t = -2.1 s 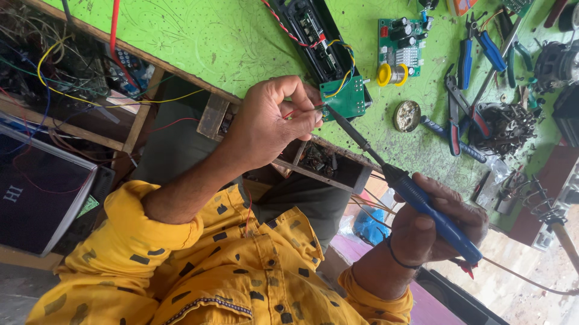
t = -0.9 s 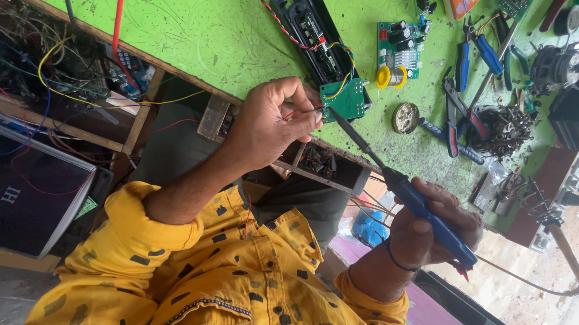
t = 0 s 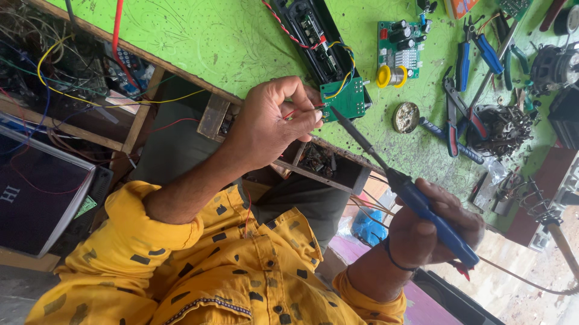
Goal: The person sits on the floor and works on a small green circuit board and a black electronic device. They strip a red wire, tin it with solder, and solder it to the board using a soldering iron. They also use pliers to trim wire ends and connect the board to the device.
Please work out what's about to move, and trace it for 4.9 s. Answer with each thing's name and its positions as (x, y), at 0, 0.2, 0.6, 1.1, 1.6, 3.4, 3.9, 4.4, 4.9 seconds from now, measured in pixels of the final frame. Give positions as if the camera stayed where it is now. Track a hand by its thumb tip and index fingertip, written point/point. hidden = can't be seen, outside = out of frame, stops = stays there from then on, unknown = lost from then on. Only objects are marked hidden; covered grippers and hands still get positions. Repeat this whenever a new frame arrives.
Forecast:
blue soldering iron: (414, 199) (423, 203) outside (544, 311) (427, 227) (411, 210) outside (541, 263) (542, 240)
small green circuit board with knobs: (343, 99) (343, 99) (343, 99) (343, 99) (343, 99) (343, 99) (322, 100) (318, 55) (293, 40)
thin red and black wires: (294, 113) (294, 112) (281, 150) (276, 147) (309, 110) (297, 124) (281, 109) (258, 139) (240, 109)
left hand: (322, 115)/(308, 115) (320, 116)/(307, 116) (310, 109)/(301, 111) (308, 96)/(300, 98) (316, 122)/(303, 125) (314, 128)/(297, 129) (301, 115)/(284, 91) (317, 67)/(307, 44) (270, 23)/(300, 30)
right hand: (434, 227)/(450, 207) (440, 231)/(459, 213) outside outside (457, 260)/(468, 240) (453, 260)/(462, 243) outside (552, 275)/(542, 256) (538, 253)/(530, 242)

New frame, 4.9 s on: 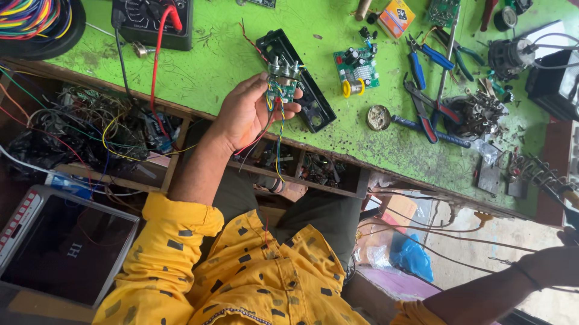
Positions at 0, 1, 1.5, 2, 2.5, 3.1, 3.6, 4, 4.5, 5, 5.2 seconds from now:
blue soldering iron: (570, 215) hidden hidden hidden hidden (574, 197) stops
small green circuit board with knobs: (282, 86) (285, 90) (282, 93) (288, 86) (287, 78) (324, 73) (334, 83) (337, 55) (325, 69) stops
black plastic device panel: (297, 81) (297, 81) (297, 81) (297, 81) (297, 81) (297, 81) (297, 81) (294, 48) (302, 57) stops
thin red and black wires: (253, 142) (263, 135) (259, 142) (259, 139) (270, 135) (310, 123) (322, 121) (341, 89) (333, 97) (334, 88) (332, 85)
left hand: (264, 79)/(286, 79) (268, 81)/(289, 81) (265, 86)/(284, 81) (271, 75)/(292, 75) (270, 69)/(294, 77) (304, 91)/(307, 79) (320, 104)/(317, 89) (337, 79)/(347, 24) (331, 89)/(330, 56) (326, 80)/(327, 58) (329, 78)/(327, 56)
right hand: outside/(574, 228) (401, 168)/(386, 181) (276, 159)/(293, 133) (358, 153)/(367, 149) (291, 244)/(293, 246) (332, 100)/(338, 85) (330, 108)/(347, 84) (349, 67)/(358, 46) (335, 80)/(338, 86) (340, 91)/(339, 73) (337, 79)/(336, 83)

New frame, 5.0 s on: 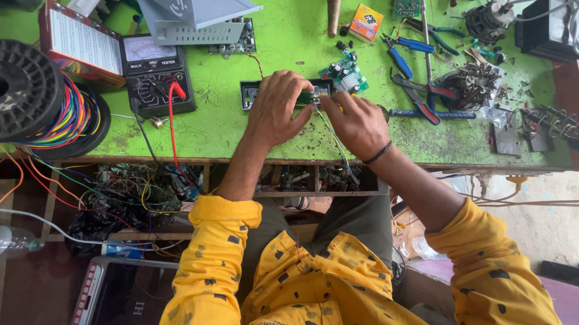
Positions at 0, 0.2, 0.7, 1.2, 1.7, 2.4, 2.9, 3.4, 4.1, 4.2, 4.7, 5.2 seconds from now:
small green circuit board with knobs: (309, 96) (306, 95) (306, 86) (298, 83) (299, 82) (299, 81) (298, 79) (299, 81) (300, 82) (300, 82) (301, 86) (300, 88)
black plastic device panel: (286, 95) (286, 95) (282, 88) (279, 86) (276, 81) stops
thin red and black wires: (321, 112) (320, 108) (319, 120) (312, 99) (316, 99) (314, 109) (313, 99) (312, 96) (313, 101) (314, 102) (315, 104) (315, 106)
left hand: (313, 106)/(307, 87) (315, 103)/(306, 86) (312, 102)/(313, 92) (309, 96)/(308, 88) (308, 94)/(310, 88) (300, 92)/(309, 92) (305, 94)/(308, 92) (305, 97)/(307, 94) (308, 98)/(310, 97) (305, 98)/(310, 97) (310, 101)/(314, 99) (313, 110)/(314, 103)
right hand: (328, 113)/(322, 98) (322, 102)/(323, 105) (319, 101)/(321, 114) (314, 114)/(320, 92) (325, 98)/(331, 82) (324, 111)/(325, 115) (316, 108)/(321, 99) (320, 102)/(320, 94) (325, 105)/(323, 99) (320, 100)/(320, 112) (322, 104)/(324, 107) (322, 111)/(323, 104)

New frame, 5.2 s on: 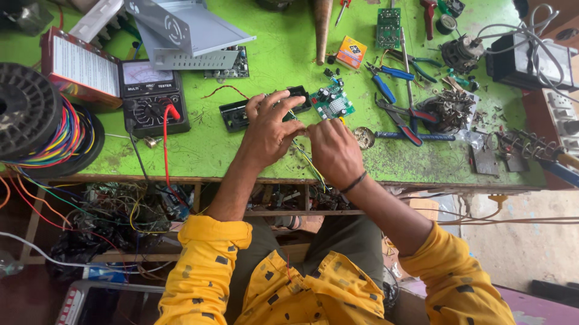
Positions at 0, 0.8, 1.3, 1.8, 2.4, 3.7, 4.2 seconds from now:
small green circuit board with knobs: (289, 113) (280, 115) (281, 110) stops
left hand: (302, 133)/(302, 127) (289, 129)/(292, 138) (287, 113)/(289, 118) (292, 120)/(297, 126) (304, 130)/(308, 132) stops

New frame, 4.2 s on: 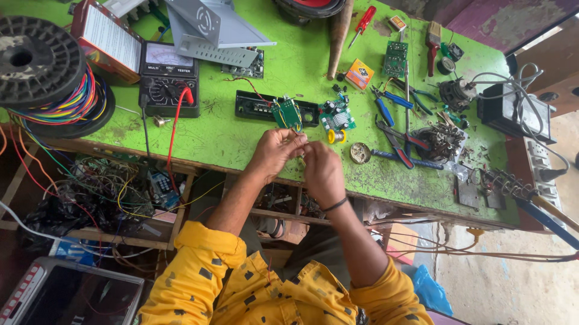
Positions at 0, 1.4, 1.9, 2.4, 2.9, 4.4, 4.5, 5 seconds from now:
right hand: (309, 146)/(307, 149) (309, 148)/(304, 155) (312, 146)/(307, 150) (310, 143)/(304, 155) (304, 152)/(308, 152) (307, 150)/(303, 156) (309, 147)/(302, 154) (306, 151)/(301, 163)

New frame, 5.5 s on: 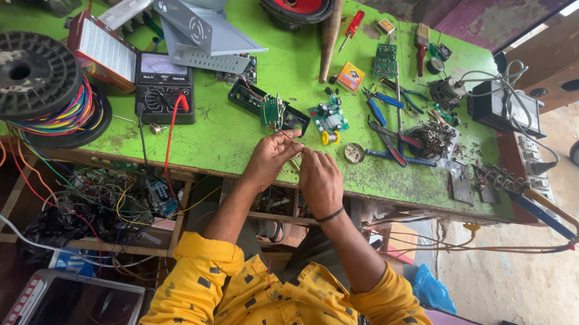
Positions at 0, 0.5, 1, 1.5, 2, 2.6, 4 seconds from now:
small green circuit board with knobs: (272, 111) (272, 111) (272, 111) (272, 111) (272, 111) (279, 116) (315, 129)
black plastic device panel: (269, 108) (269, 108) (269, 108) (269, 108) (269, 108) (261, 106) (278, 117)
left hand: (300, 146)/(300, 148) (299, 146)/(303, 141) (301, 148)/(306, 137) (301, 149)/(304, 135) (300, 152)/(303, 154) (275, 141)/(265, 98) (280, 140)/(254, 104)
right hand: (302, 157)/(303, 150) (307, 155)/(306, 161) (306, 151)/(299, 159) (310, 149)/(300, 157) (321, 151)/(319, 153) (280, 130)/(286, 126) (312, 142)/(320, 113)

